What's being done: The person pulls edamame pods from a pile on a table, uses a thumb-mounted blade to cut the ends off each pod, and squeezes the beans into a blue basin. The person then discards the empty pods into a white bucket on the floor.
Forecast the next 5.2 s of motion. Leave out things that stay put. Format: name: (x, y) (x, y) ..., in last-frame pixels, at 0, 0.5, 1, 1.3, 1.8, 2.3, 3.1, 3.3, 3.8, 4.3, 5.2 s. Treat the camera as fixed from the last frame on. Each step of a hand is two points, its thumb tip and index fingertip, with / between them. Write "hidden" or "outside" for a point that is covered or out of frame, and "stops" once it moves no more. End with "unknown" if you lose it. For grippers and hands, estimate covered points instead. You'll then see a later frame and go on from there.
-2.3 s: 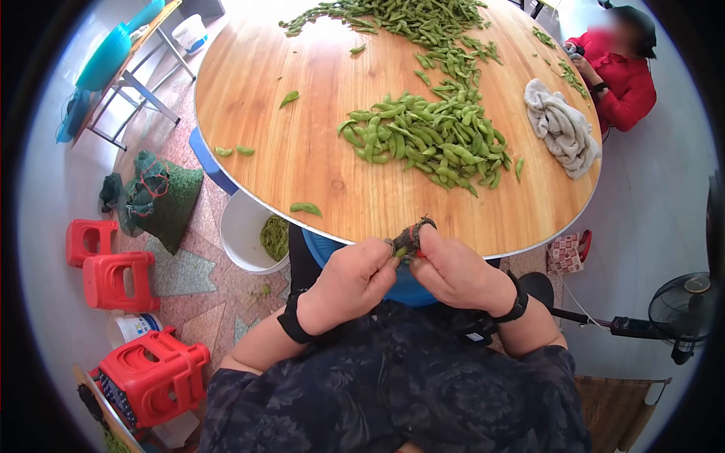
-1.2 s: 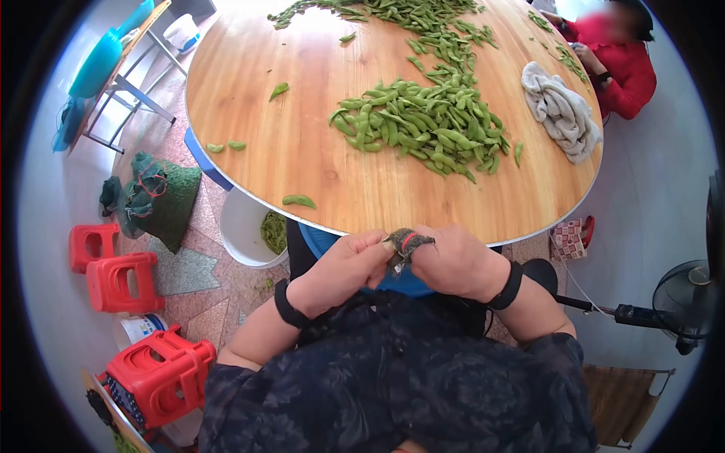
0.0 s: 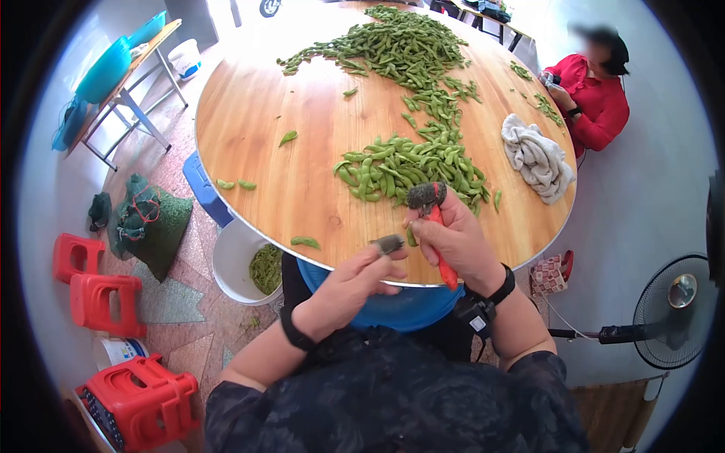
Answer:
small red-handled knife: (441, 251) (425, 252) (433, 291) (432, 292) (425, 298) (416, 318) (403, 315) (406, 313) (413, 308) (414, 314) hidden
green edamame pod: (411, 236) (395, 254) (400, 256) (403, 263) (399, 269) (388, 278) (382, 318) (383, 318) (387, 312) (388, 322) (387, 334)
left hand: (390, 260)/(401, 248) (390, 262)/(398, 258) (395, 268)/(391, 281) (395, 274)/(383, 279) (400, 284)/(385, 289) (368, 274)/(371, 303) (379, 325)/(368, 326) (377, 320)/(365, 332) (377, 313)/(363, 329) (383, 327)/(380, 333) (373, 327)/(376, 342)
right hand: (415, 225)/(414, 206) (424, 256)/(416, 251) (418, 265)/(415, 267) (418, 270)/(415, 272) (406, 272)/(400, 276) (395, 288)/(388, 292) (391, 317)/(402, 309) (392, 316)/(402, 310) (399, 314)/(408, 306) (399, 319)/(402, 308) (396, 320)/(402, 310)

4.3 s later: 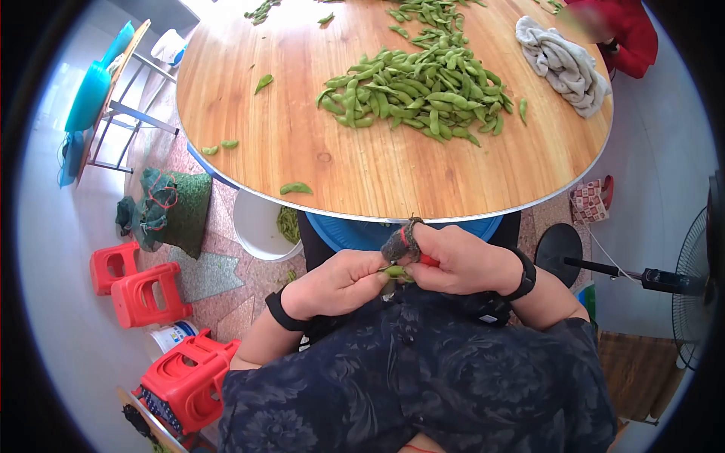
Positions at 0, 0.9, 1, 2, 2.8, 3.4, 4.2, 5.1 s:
small red-handled knife: (427, 260) hidden hidden hidden hidden (427, 238) (436, 269) (429, 247)
green edamame pod: (395, 272) (399, 286) (360, 275) hidden hidden hidden hidden hidden
green edamame pod: hidden hidden hidden hidden (398, 211) (393, 227) (394, 243) (395, 247)
left hand: (389, 279)/(388, 286) (381, 279)/(387, 296) (347, 272)/(352, 290) (252, 217)/(231, 194) (392, 216)/(396, 236) (396, 243)/(394, 251) (397, 255)/(379, 257) (388, 256)/(377, 270)
right hand: (409, 268)/(411, 253) (405, 270)/(410, 256) (413, 259)/(415, 246) (470, 104)/(475, 95) (436, 210)/(428, 200) (418, 234)/(418, 234) (412, 241)/(399, 243) (406, 257)/(424, 239)

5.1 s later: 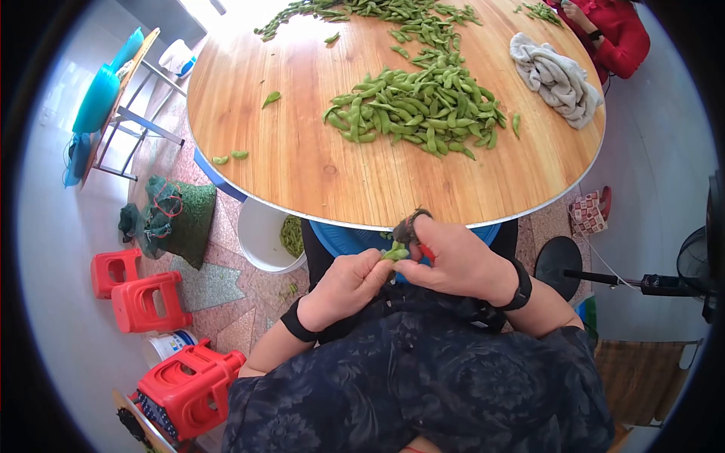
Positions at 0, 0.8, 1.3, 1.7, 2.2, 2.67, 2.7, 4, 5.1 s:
small red-handled knife: (427, 253) (442, 245) (452, 240) (431, 215) (448, 216) (464, 218) (461, 221) (453, 249) (419, 279)
green edamame pod: (395, 254) (399, 261) (420, 243) (351, 257) hidden hidden hidden hidden hidden
green edamame pod: hidden hidden hidden hidden hidden (438, 179) (432, 183) (415, 232) (388, 242)
left hand: (389, 262)/(378, 276) (388, 265)/(389, 266) (392, 252)/(391, 232) (342, 264)/(352, 263) (261, 248)/(250, 227) (423, 207)/(435, 194) (427, 202)/(441, 193) (418, 253)/(392, 262) (384, 250)/(371, 261)
right hand: (406, 262)/(422, 246) (409, 264)/(416, 251) (438, 244)/(435, 232) (414, 214)/(424, 202) (498, 135)/(511, 127) (443, 175)/(430, 166) (436, 178)/(421, 170) (440, 240)/(436, 245) (398, 247)/(388, 253)

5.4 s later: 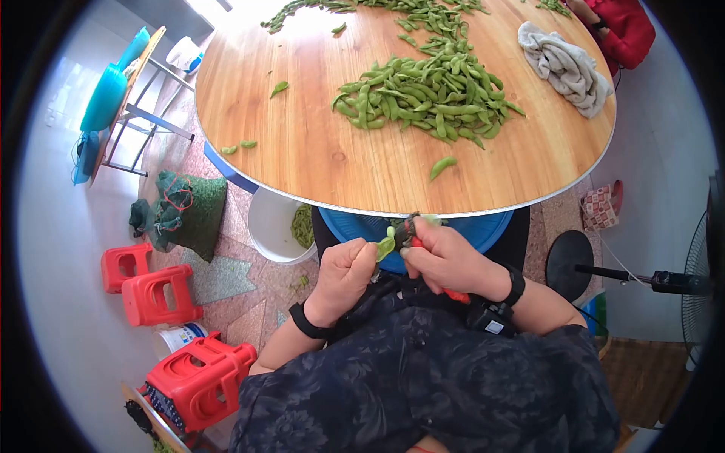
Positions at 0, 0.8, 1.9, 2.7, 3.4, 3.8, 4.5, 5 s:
small red-handled knife: (431, 265) hidden hidden (452, 251) (441, 268) (435, 270) (440, 268) (445, 257)
green edamame pod: (442, 166) (442, 166) (429, 186) (411, 221) (405, 256) (395, 244) (405, 251) (415, 229)
left hand: (370, 243)/(365, 271) (361, 247)/(359, 269) (328, 235)/(347, 239) (407, 235)/(404, 256) (398, 269)/(381, 271) (387, 252)/(385, 271) (400, 260)/(389, 275) (410, 235)/(408, 249)
right hand: (407, 252)/(407, 251) (466, 212)/(474, 200) (448, 183)/(437, 165) (437, 227)/(433, 231) (426, 260)/(419, 261) (416, 253)/(406, 250) (424, 254)/(414, 253) (426, 230)/(434, 245)

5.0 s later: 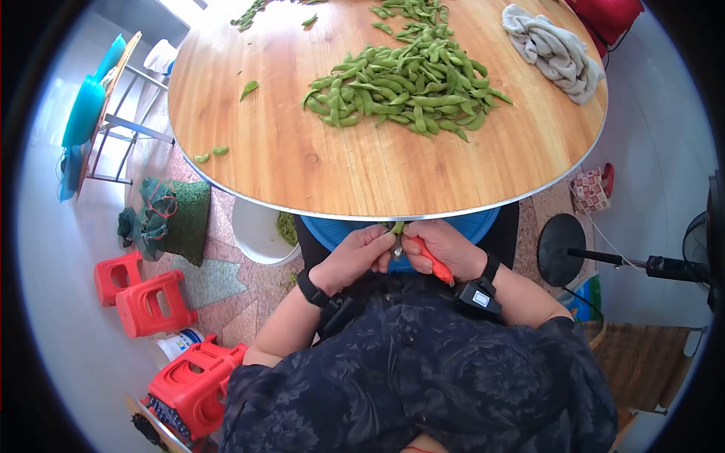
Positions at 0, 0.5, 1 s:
left hand: (392, 235)/(392, 250) (400, 234)/(395, 235) (388, 239)/(387, 252)
right hand: (409, 231)/(417, 246) (405, 228)/(401, 240) (402, 230)/(403, 240)

